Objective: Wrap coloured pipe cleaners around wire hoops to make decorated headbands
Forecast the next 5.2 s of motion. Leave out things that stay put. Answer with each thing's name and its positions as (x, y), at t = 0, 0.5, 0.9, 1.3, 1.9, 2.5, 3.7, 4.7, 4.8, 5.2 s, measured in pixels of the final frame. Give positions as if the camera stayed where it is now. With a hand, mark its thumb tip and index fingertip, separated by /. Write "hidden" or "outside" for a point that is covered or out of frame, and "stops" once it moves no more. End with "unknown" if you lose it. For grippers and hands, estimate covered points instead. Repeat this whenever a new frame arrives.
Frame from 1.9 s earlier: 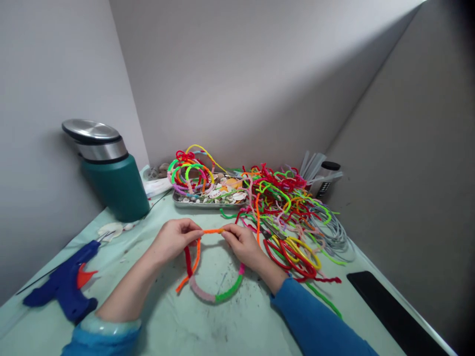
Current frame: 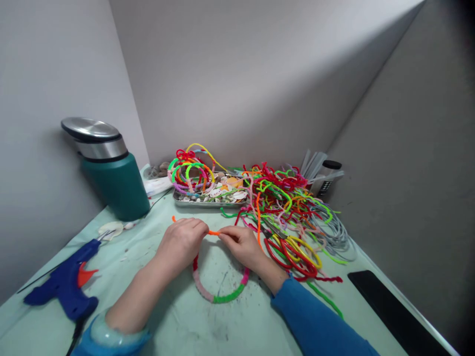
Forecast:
multicoloured pipe cleaner headband: (240, 290) (246, 296) (251, 298) (243, 295) stops
orange pipe cleaner: (211, 232) (208, 243) (211, 243) (214, 230) (202, 246) (213, 236) stops
left hand: (203, 231)/(206, 235) (203, 239)/(206, 241) (209, 239)/(207, 241) (212, 225)/(212, 229) (217, 226)/(217, 230) (215, 233)/(218, 225) (218, 229)/(212, 235) (214, 235)/(217, 235) stops

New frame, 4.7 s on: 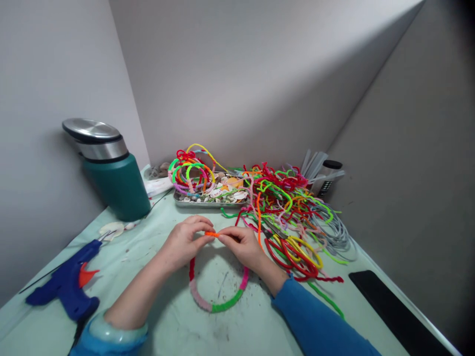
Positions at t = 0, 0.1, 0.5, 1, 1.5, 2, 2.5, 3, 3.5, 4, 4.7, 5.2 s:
left hand: (214, 236)/(218, 236) (214, 236)/(217, 237) (217, 237)/(218, 234) (209, 243)/(219, 233) (215, 235)/(217, 239) (218, 234)/(212, 243) (209, 221)/(202, 231) (214, 237)/(221, 234) (215, 238)/(217, 240) (211, 245)/(220, 235) (218, 240)/(220, 240) (217, 238)/(212, 246)
right hand: (220, 237)/(215, 238) (220, 238)/(215, 238) (221, 236)/(217, 237) (220, 235)/(217, 236) (220, 237)/(215, 238) (218, 244)/(213, 246) (220, 236)/(217, 237) (220, 237)/(216, 237) (218, 238)/(220, 242) (218, 238)/(220, 242) (219, 239)/(218, 243) (216, 245)/(215, 249)

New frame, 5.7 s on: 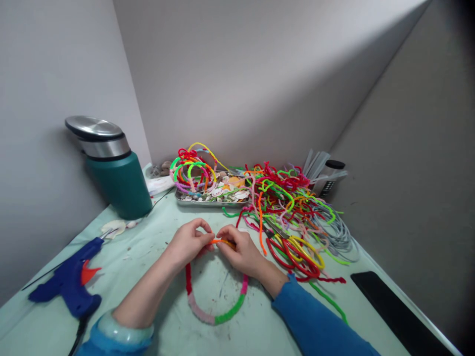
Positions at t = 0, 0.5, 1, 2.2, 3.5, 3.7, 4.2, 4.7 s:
multicoloured pipe cleaner headband: (242, 299) (241, 296) (236, 287) (239, 283) (245, 278) stops
orange pipe cleaner: (215, 241) (210, 238) (212, 232) (209, 232) (209, 243) (207, 237) (211, 231) (213, 235)
left hand: (218, 234)/(211, 234) (214, 218)/(215, 238) (216, 232)/(215, 233) (217, 233)/(214, 236) (216, 238)/(215, 240) (214, 229)/(211, 235) (214, 232)/(214, 229) (215, 235)/(209, 245)
right hand: (220, 244)/(218, 239) (221, 239)/(220, 235) (222, 236)/(221, 229) (225, 235)/(219, 233) (226, 237)/(220, 233) (225, 235)/(220, 232) (226, 232)/(221, 229) (225, 235)/(219, 232)

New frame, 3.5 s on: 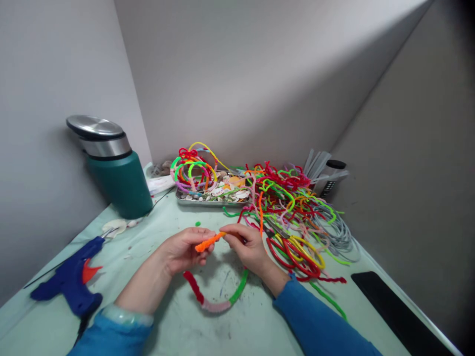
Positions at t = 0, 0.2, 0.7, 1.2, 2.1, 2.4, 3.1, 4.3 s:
multicoloured pipe cleaner headband: (245, 277) (244, 276) (244, 274) (245, 274) (236, 213) (232, 215) (225, 213) (223, 223)
orange pipe cleaner: (209, 242) (208, 236) (211, 230) (213, 234) (196, 247) (189, 252) (190, 260) (196, 278)
left hand: (216, 237)/(215, 240) (214, 228)/(212, 234) (215, 232)/(215, 229) (216, 234)/(209, 244) (199, 214)/(195, 226) (206, 212)/(208, 223) (203, 211)/(204, 225) (197, 227)/(201, 225)
right hand: (226, 236)/(220, 232) (226, 234)/(220, 231) (227, 231)/(221, 228) (226, 234)/(220, 232) (233, 222)/(232, 216) (235, 223)/(229, 216) (233, 224)/(227, 219) (231, 228)/(225, 232)

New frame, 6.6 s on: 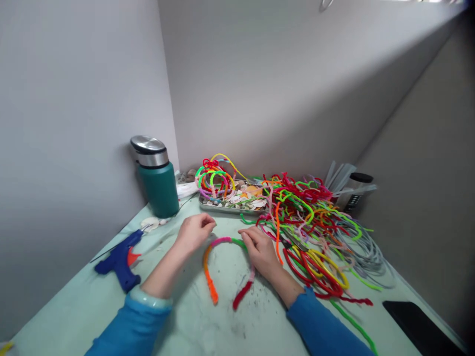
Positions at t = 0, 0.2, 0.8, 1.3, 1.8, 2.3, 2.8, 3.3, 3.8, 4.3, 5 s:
blue hot glue gun: (120, 258) (120, 258) (115, 257) (114, 256) (182, 237) (184, 244) (179, 249) (180, 250) (179, 250) (149, 255) (126, 259)
small green pom-pom: hidden hidden (124, 322) (70, 321) (71, 274) (139, 234) (141, 234) (140, 234) (139, 234) (104, 232) (186, 226)
left hand: (216, 224)/(217, 226) (214, 227)/(215, 227) (117, 324)/(129, 316) (54, 330)/(70, 314) (65, 277)/(72, 268) (141, 235)/(140, 234) (141, 237)/(142, 235) (140, 236)/(141, 236) (139, 236)/(141, 237) (104, 237)/(106, 234) (186, 227)/(186, 227)
right hand: (245, 234)/(238, 234) (242, 237)/(235, 235) (127, 281)/(126, 270) (122, 288)/(122, 263) (162, 258)/(165, 241) (170, 261)/(160, 259) (160, 269)/(157, 266) (159, 270)/(157, 266) (157, 270)/(157, 267) (140, 277)/(147, 261) (221, 238)/(218, 235)

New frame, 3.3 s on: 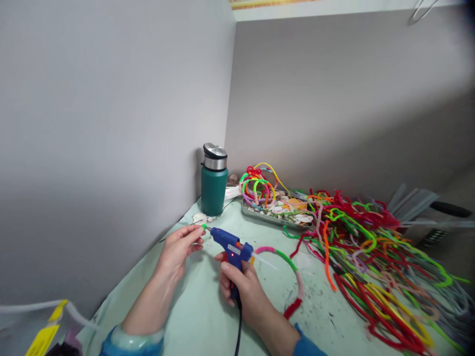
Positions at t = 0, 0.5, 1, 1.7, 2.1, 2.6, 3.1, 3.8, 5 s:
orange pipe cleaner: (260, 292) (260, 292) (260, 292) (260, 296) (258, 311) (264, 314) (264, 313) (264, 308) (259, 304)
blue hot glue gun: (233, 248) (232, 249) (205, 247) (184, 246) stops
small green pom-pom: (204, 226) (204, 227) (184, 219) (252, 228) (269, 244) (266, 243) (269, 246) (271, 244) (269, 242)
left hand: (206, 228)/(203, 228) (206, 228)/(204, 229) (186, 223)/(183, 222) (254, 229)/(250, 229) (268, 244)/(265, 247) (266, 243)/(263, 245) (266, 246)/(267, 250) (271, 250)/(271, 240) (271, 246)/(270, 240)
right hand: (223, 262)/(217, 258) (222, 262)/(217, 259) (205, 264)/(207, 252) (269, 246)/(265, 242) (278, 254)/(272, 246) (285, 253)/(279, 237) (285, 252)/(283, 239) stops

